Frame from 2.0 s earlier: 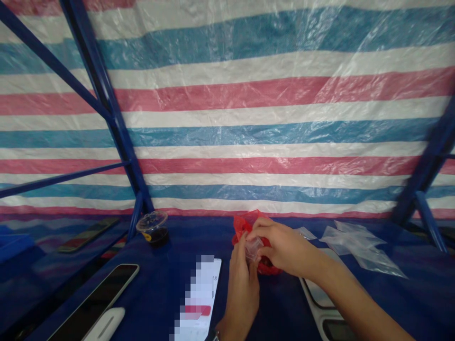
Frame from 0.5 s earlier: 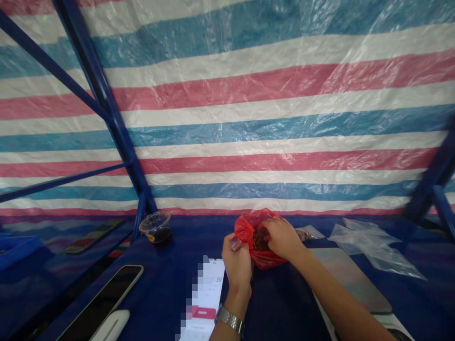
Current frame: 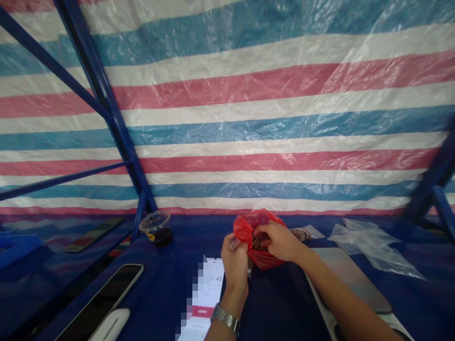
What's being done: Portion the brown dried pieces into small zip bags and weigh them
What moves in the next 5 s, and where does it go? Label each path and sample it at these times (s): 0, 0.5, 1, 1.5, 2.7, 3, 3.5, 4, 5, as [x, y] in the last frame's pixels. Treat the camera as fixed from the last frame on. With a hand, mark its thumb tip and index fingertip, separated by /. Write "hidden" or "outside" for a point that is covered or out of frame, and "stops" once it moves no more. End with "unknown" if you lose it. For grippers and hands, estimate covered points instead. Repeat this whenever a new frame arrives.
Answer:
small clear zip bag of brown pieces: [235, 244] [240, 243] [248, 247] [249, 248] [239, 250] [238, 249] [247, 249] [249, 250] [245, 246]
small clear scoop cup: [262, 240] [264, 230] [254, 237] [250, 240] [262, 247] [259, 242] [255, 236] [253, 241] [264, 243]
left hand: [245, 244]/[241, 235] [249, 239]/[237, 226] [249, 244]/[246, 228] [249, 245]/[245, 227] [248, 252]/[238, 234] [248, 244]/[235, 232] [252, 243]/[242, 227] [252, 248]/[242, 224] [249, 243]/[238, 223]
right hand: [266, 244]/[254, 238] [268, 233]/[259, 227] [258, 243]/[251, 245] [260, 245]/[244, 250] [270, 252]/[256, 249] [266, 245]/[254, 243] [261, 241]/[253, 238] [262, 248]/[251, 246] [268, 246]/[264, 240]

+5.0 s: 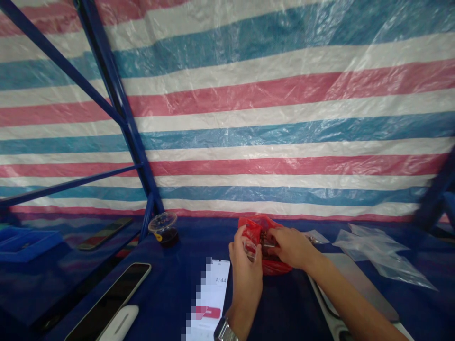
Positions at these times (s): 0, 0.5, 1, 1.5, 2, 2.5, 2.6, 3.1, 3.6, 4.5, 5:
small clear zip bag of brown pieces: [250, 249] [246, 249] [263, 246] [283, 253] [304, 253] [348, 284] [347, 284] [347, 284] [347, 284] [277, 248] [277, 247]
right hand: [272, 250]/[268, 244] [253, 260]/[254, 260] [278, 236]/[274, 243] [294, 237]/[291, 231] [315, 239]/[313, 246] [352, 254]/[346, 253] [355, 251]/[348, 252] [353, 254]/[343, 255] [347, 255]/[341, 257] [270, 228]/[269, 222] [268, 226]/[266, 222]

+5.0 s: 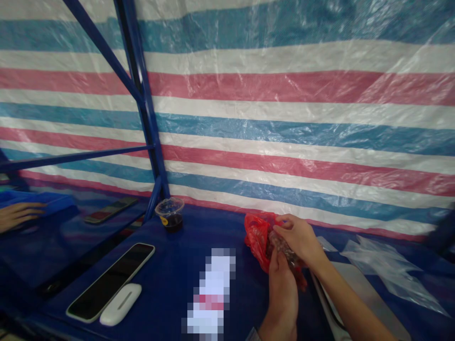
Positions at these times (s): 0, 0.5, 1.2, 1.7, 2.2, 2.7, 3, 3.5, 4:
small clear zip bag of brown pieces: [284, 248] [284, 249] [285, 248] [280, 248] [282, 239] [347, 289] stops
left hand: [281, 239]/[281, 240] [274, 237]/[292, 250] [281, 236]/[290, 245] [277, 238]/[281, 241] [278, 245]/[276, 230] [292, 263]/[290, 243] [297, 273]/[302, 257] [306, 286]/[315, 274] [304, 286]/[313, 277]
right hand: [276, 226]/[274, 222] [278, 228]/[275, 224] [286, 233]/[282, 226] [280, 231]/[275, 223] [292, 228]/[294, 221] [355, 260]/[356, 259] [377, 268]/[370, 264] [389, 268]/[378, 264] [367, 267]/[358, 268]

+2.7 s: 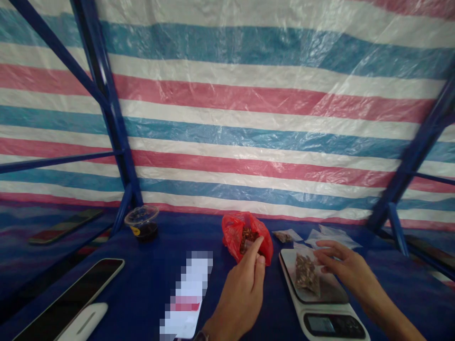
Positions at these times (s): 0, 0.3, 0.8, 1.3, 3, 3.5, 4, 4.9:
small clear zip bag of brown pieces: [307, 273] [307, 273] [307, 273] [307, 273] [259, 243] [271, 241] [306, 267] [306, 267]
left hand: [261, 255]/[261, 238] [266, 263]/[271, 249] [273, 274]/[282, 262] [271, 274]/[280, 265] unknown
right hand: [312, 245]/[314, 244] [328, 249]/[325, 247] [335, 248]/[330, 247] [322, 250]/[318, 252] [251, 226]/[251, 220] [280, 230]/[285, 224] [323, 250]/[321, 247] [322, 248]/[320, 252]

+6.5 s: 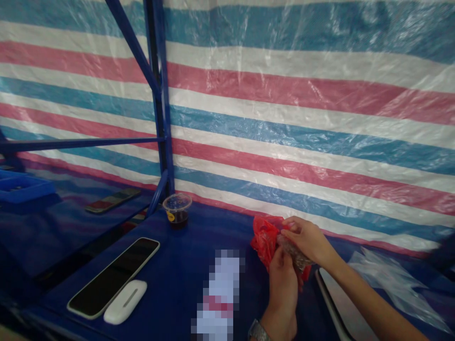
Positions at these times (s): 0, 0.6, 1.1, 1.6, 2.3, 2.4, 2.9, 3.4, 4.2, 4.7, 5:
small clear zip bag of brown pieces: [294, 252] [299, 250] [365, 310] [363, 309] [363, 309] [363, 309] [363, 309] [363, 309] [369, 284] [366, 309] [367, 310]
left hand: [292, 242]/[295, 244] [294, 251]/[291, 236] [293, 262]/[300, 251] [304, 283]/[319, 273] [317, 325]/[346, 321] [315, 324]/[343, 318] [316, 324]/[342, 320] [310, 319]/[334, 310] [312, 318]/[338, 313] [312, 314]/[339, 313] [312, 313]/[339, 312]
right hand: [283, 230]/[282, 227] [306, 241]/[306, 236] [373, 281]/[365, 277] [390, 278]/[380, 276] [380, 279]/[371, 279] [378, 279]/[371, 279] [380, 277]/[369, 279] [382, 278]/[368, 279] [392, 275]/[386, 269] [379, 286]/[367, 278] [378, 282]/[368, 279]

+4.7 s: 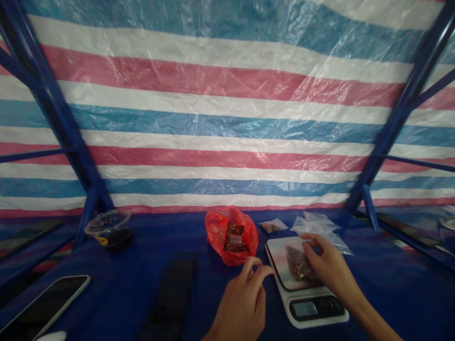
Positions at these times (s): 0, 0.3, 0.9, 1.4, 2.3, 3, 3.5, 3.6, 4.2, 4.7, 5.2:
small clear zip bag of brown pieces: [299, 262] [300, 263] [300, 263] [300, 263] [281, 256] [254, 264] [252, 265] [252, 266] [256, 266] [262, 275] [265, 223]
left hand: [255, 285]/[276, 275] [255, 284]/[276, 274] [255, 284]/[275, 273] [255, 283]/[274, 273] [259, 258]/[257, 247] [243, 249]/[252, 261] [243, 250]/[252, 261] [243, 250]/[252, 261] [250, 252]/[258, 256] [255, 259]/[262, 269] [242, 255]/[255, 251]
right hand: [305, 242]/[300, 238] [304, 239]/[301, 238] [304, 238]/[302, 238] [304, 238]/[303, 238] [288, 242]/[287, 234] [263, 247]/[262, 258] [257, 246]/[255, 257] [255, 248]/[252, 256] [255, 249]/[253, 257] [255, 258]/[257, 269] [268, 215]/[268, 222]

